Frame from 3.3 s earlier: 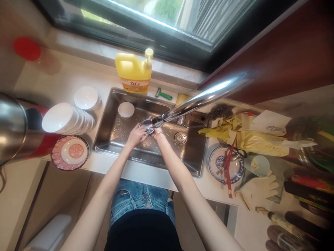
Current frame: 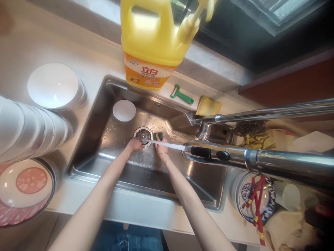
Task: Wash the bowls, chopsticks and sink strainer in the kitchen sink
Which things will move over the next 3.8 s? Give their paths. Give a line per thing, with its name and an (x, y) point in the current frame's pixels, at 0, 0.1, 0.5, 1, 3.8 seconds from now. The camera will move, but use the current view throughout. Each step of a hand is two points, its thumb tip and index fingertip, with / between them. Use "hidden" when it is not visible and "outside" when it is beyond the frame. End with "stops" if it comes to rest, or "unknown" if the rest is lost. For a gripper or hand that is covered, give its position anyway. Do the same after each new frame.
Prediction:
green and yellow sponge: (158, 137) (157, 141) (135, 135) (134, 134) (148, 114)
small white bowl: (124, 110) (124, 110) (124, 110) (124, 110) (104, 141)
left hand: (145, 146)/(143, 145) (145, 147)/(142, 145) (128, 136)/(130, 134) (121, 134)/(124, 131) (103, 153)/(100, 137)
right hand: (156, 141)/(156, 136) (155, 145)/(155, 140) (137, 140)/(132, 136) (135, 139)/(134, 139) (142, 120)/(142, 113)

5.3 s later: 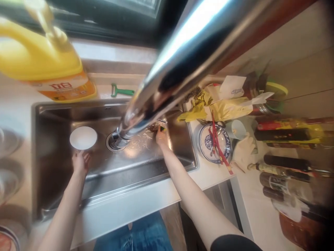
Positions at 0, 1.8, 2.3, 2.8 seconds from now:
green and yellow sponge: (162, 128) hidden hidden (132, 136)
round metal sink strainer: (154, 126) (119, 141) stops
left hand: (85, 152)/(81, 150) (116, 145)/(117, 138) (118, 144)/(120, 139) (117, 143)/(120, 141)

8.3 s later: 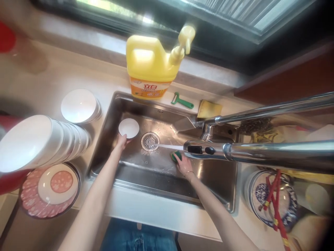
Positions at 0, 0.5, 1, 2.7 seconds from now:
short stack of white bowls: (80, 106) (80, 106) (119, 119) (126, 125)
tall stack of white bowls: (42, 142) (42, 142) (42, 142) (132, 146)
left hand: (127, 134)/(122, 128) (91, 157)/(91, 149) (89, 168)/(92, 158) (117, 155)/(112, 138)
right hand: (178, 164)/(174, 157) (115, 127)/(120, 123) (122, 128)/(125, 118) (149, 135)/(136, 134)

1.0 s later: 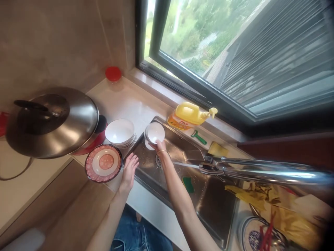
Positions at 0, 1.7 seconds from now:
tall stack of white bowls: (121, 133) (161, 155)
left hand: (134, 158)/(134, 152) (154, 156)/(150, 145)
right hand: (154, 140)/(156, 134) (175, 151)/(164, 148)

